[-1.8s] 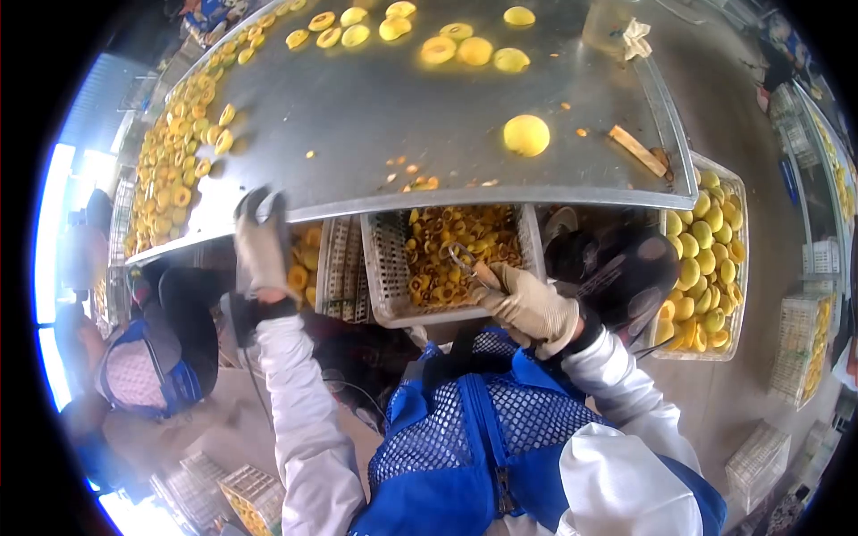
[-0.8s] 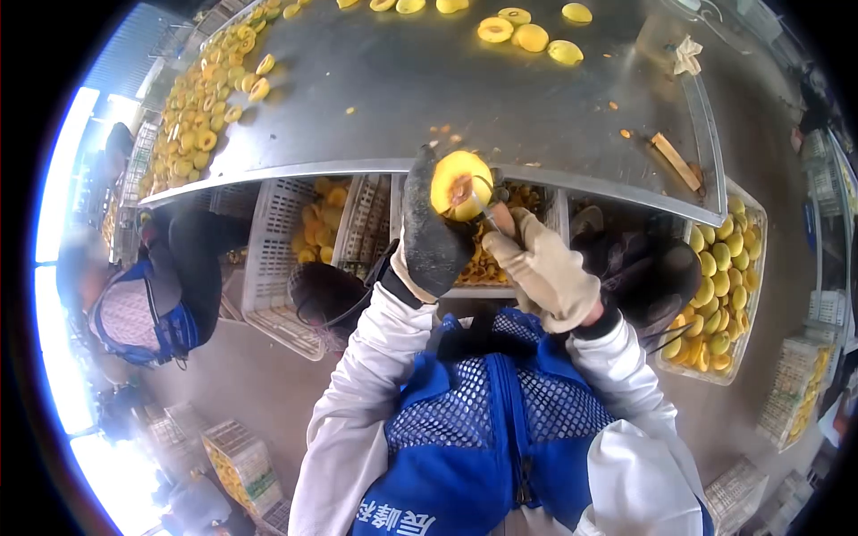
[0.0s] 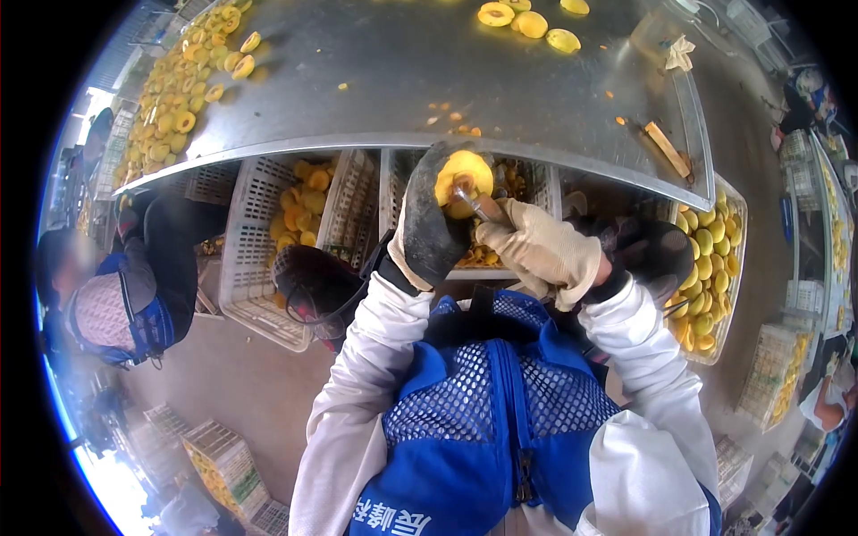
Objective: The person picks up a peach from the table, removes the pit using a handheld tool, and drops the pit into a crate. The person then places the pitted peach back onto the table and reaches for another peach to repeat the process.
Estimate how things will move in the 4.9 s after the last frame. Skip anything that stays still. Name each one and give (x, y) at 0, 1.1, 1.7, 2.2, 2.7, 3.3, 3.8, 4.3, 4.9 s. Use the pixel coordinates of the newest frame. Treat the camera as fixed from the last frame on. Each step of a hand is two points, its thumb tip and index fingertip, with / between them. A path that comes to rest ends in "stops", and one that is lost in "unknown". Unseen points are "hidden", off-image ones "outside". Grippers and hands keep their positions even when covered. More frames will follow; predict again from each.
pitting tool with wooden handle: (483, 206) (484, 202) (543, 195) (568, 177) (511, 170) (484, 195) (479, 209) (474, 212) (536, 200)
yellow peach half: (464, 182) (436, 190) hidden hidden hidden hidden hidden hidden hidden
yellow peach half: (496, 15) (496, 15) (496, 15) (496, 44) (459, 147) (460, 173) (463, 186) (449, 168) hidden
left hand: (483, 193)/(467, 146) (441, 181)/(445, 161) (434, 32)/(437, 20) (503, 34)/(497, 28) (484, 159)/(471, 124) (476, 188)/(466, 138) (468, 197)/(480, 157) (455, 164)/(448, 139) (480, 27)/(470, 10)
right hand: (483, 225)/(490, 230) (506, 212)/(492, 239) (537, 206)/(549, 227) (562, 190)/(549, 195) (512, 190)/(509, 189) (479, 213)/(482, 214) (480, 224)/(486, 241) (498, 205)/(480, 241) (535, 209)/(524, 217)

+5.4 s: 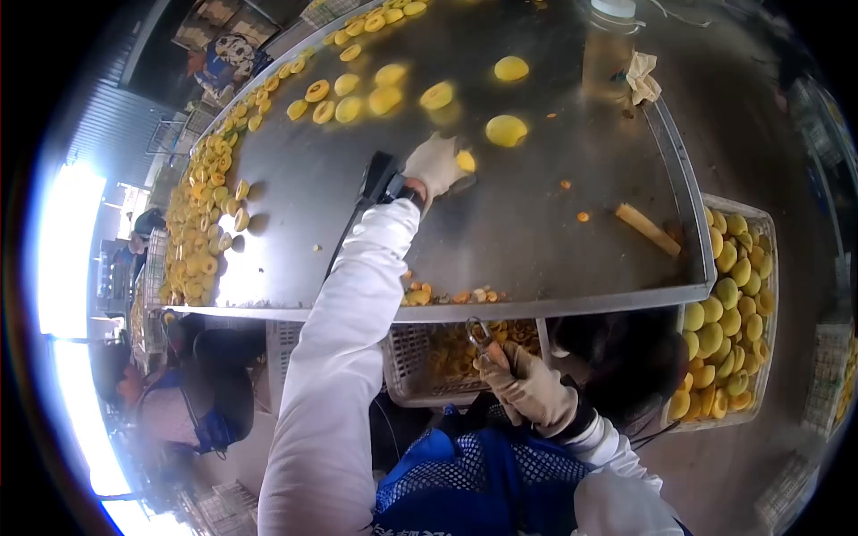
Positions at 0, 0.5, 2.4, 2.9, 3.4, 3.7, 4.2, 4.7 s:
pitting tool with wooden handle: (489, 347) (436, 374) hidden hidden hidden hidden hidden hidden
yellow peach half: (461, 162) (368, 361) (361, 388) (345, 443) (350, 416) (349, 422) (334, 408) (336, 401)
left hand: (471, 172)/(464, 143) (384, 366)/(361, 332) (400, 409)/(376, 367) (335, 445)/(331, 413) (334, 414)/(335, 393) (328, 418)/(333, 397) (362, 418)/(311, 408) (356, 412)/(312, 392)
right hand: (484, 363)/(485, 366) (429, 396)/(442, 394) (376, 417)/(373, 385) (376, 379)/(368, 342) (354, 375)/(354, 347) (365, 380)/(363, 349) (384, 382)/(387, 353) (390, 383)/(396, 355)

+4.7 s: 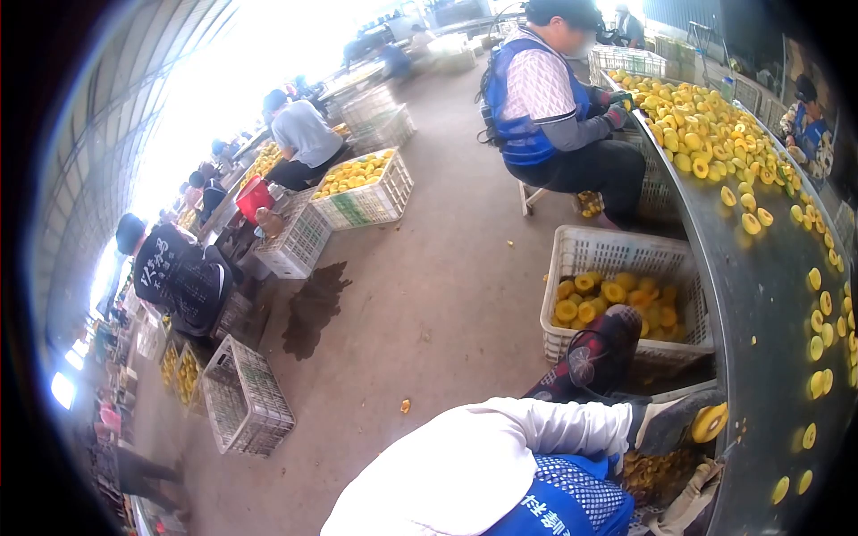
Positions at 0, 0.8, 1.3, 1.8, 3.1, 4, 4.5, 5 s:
pitting tool with wooden handle: hidden hidden hidden (705, 491) (685, 476) (689, 484) (694, 487) outside
yellow peach half: (709, 422) (710, 426) (711, 442) (705, 445) (698, 458) (704, 469) (730, 376) hidden
left hand: (695, 438)/(719, 398) (697, 444)/(721, 417) (707, 459)/(734, 430) (704, 457)/(726, 435) (691, 464)/(723, 454) (700, 481)/(726, 467) (742, 364)/(748, 370) (815, 351)/(815, 347)
right hand: (707, 463)/(711, 455) (706, 473)/(722, 465) (703, 485)/(716, 476) (690, 498)/(691, 495) (674, 483)/(681, 482) (687, 492)/(666, 490) (679, 501)/(677, 495) outside

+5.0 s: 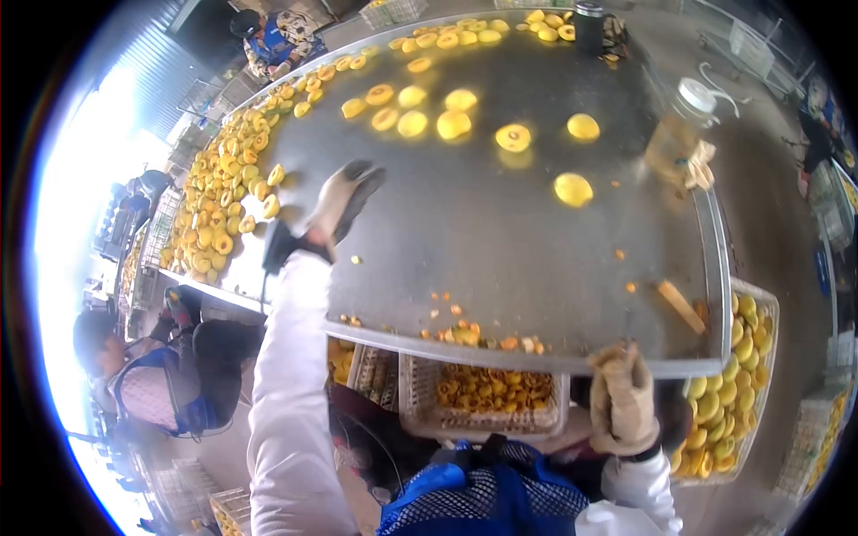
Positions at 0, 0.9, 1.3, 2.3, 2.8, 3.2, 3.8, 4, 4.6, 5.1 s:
pitting tool with wooden handle: (627, 348) (642, 316) (641, 319) (634, 343) (603, 339) (492, 408) (442, 431) (438, 438) (441, 442) (441, 447)
yellow peach half: (583, 127) (583, 127) (584, 126) (535, 328) stops
orange-yellow peach half: (453, 126) (489, 142) (463, 309) stops
yellow peach half: (461, 100) (497, 113) (508, 295) stops
yellow peach half: (413, 125) (460, 144) (462, 240) stops
yellow peach half: (385, 119) (385, 119) (385, 119) (478, 219) (482, 238) (443, 349) (451, 356) (454, 355) (463, 361) (471, 361)
left hand: (368, 170)/(372, 162) (499, 121)/(491, 103) (568, 143)/(573, 125) (524, 220)/(512, 201) (486, 285)/(470, 249) (430, 422)/(403, 391) (430, 422)/(409, 393) (419, 419)/(408, 395) (443, 434)/(435, 402) (445, 429)/(444, 397)
right hand: (611, 360)/(597, 359) (636, 327)/(630, 335) (636, 328)/(615, 344) (617, 346)/(608, 350) (581, 360)/(579, 350) (485, 429)/(491, 410) (437, 452)/(459, 430) (434, 456)/(452, 430) (433, 463)/(458, 443) (443, 456)/(445, 468)

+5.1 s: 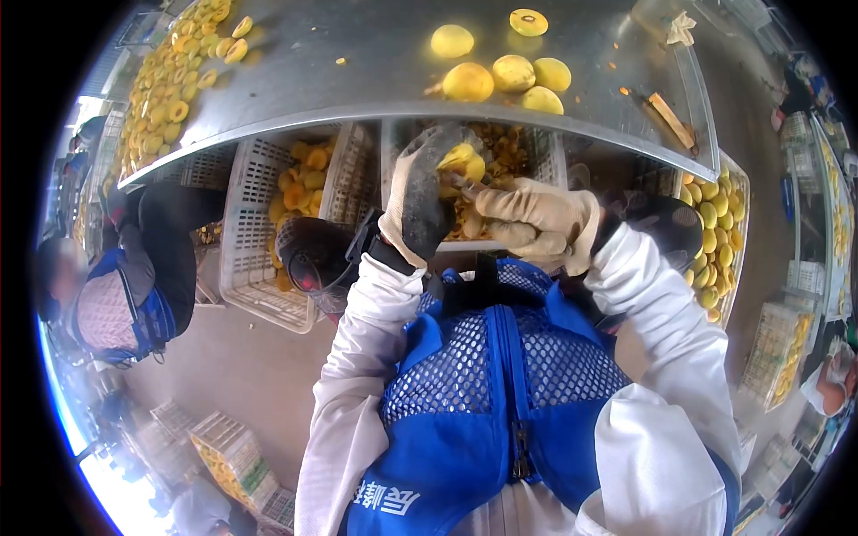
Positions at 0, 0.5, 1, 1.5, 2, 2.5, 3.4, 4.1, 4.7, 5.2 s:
pitting tool with wooden handle: (471, 189) (508, 179) (535, 174) (521, 145) (487, 156) (487, 164) (493, 184) (500, 174) (524, 174) (536, 149)
orange-yellow peach half: (468, 83) (468, 83) (476, 72) (465, 117) (460, 141) (466, 148) (475, 164) (334, 157) hidden hidden
yellow peach half: (452, 42) (452, 42) (452, 42) (452, 42) (452, 42) (452, 42) (452, 42) (452, 42) (454, 41) (447, 121)
left hand: (467, 181)/(468, 134) (304, 128)/(300, 121) (495, 81)/(471, 59) (490, 134)/(463, 91) (486, 158)/(452, 109) (494, 163)/(478, 125) (473, 180)/(485, 136) (324, 142)/(322, 125) (463, 37)/(447, 32) (479, 128)/(443, 82)
right hand: (476, 195)/(472, 227) (510, 193)/(507, 202) (535, 190)/(531, 186) (520, 158)/(517, 176) (484, 171)/(491, 178) (489, 180)/(489, 195) (496, 198)/(492, 215) (517, 184)/(507, 216) (528, 185)/(523, 206) (534, 158)/(531, 189)

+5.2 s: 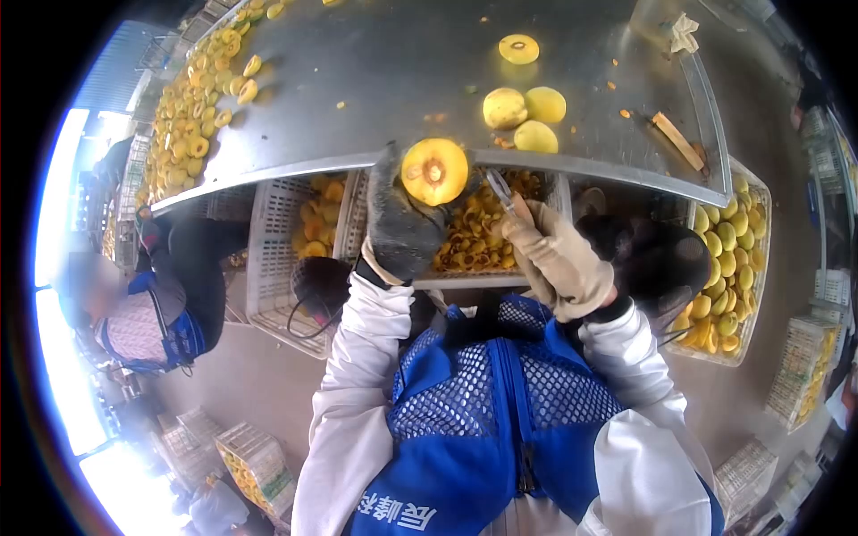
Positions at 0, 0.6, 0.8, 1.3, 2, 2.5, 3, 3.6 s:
pitting tool with wooden handle: (512, 201) (476, 207) (501, 187) (483, 228) (475, 237) (478, 241) (488, 243) (478, 242)
yellow peach half: (434, 170) (425, 194) (448, 227) (451, 219) (452, 227) (455, 230) (461, 233) (459, 225)
left hand: (456, 183)/(420, 137) (458, 204)/(426, 162) (457, 224)/(454, 175) (478, 228)/(470, 197) (483, 231)/(478, 214) (479, 233)/(481, 204) (475, 239)/(480, 206) (488, 238)/(481, 199)
right hand: (507, 214)/(511, 241) (464, 222)/(476, 240) (481, 204)/(483, 207) (478, 242)/(493, 238) (473, 255)/(482, 267) (470, 258)/(480, 260) (484, 267)/(491, 254) (497, 228)/(478, 257)

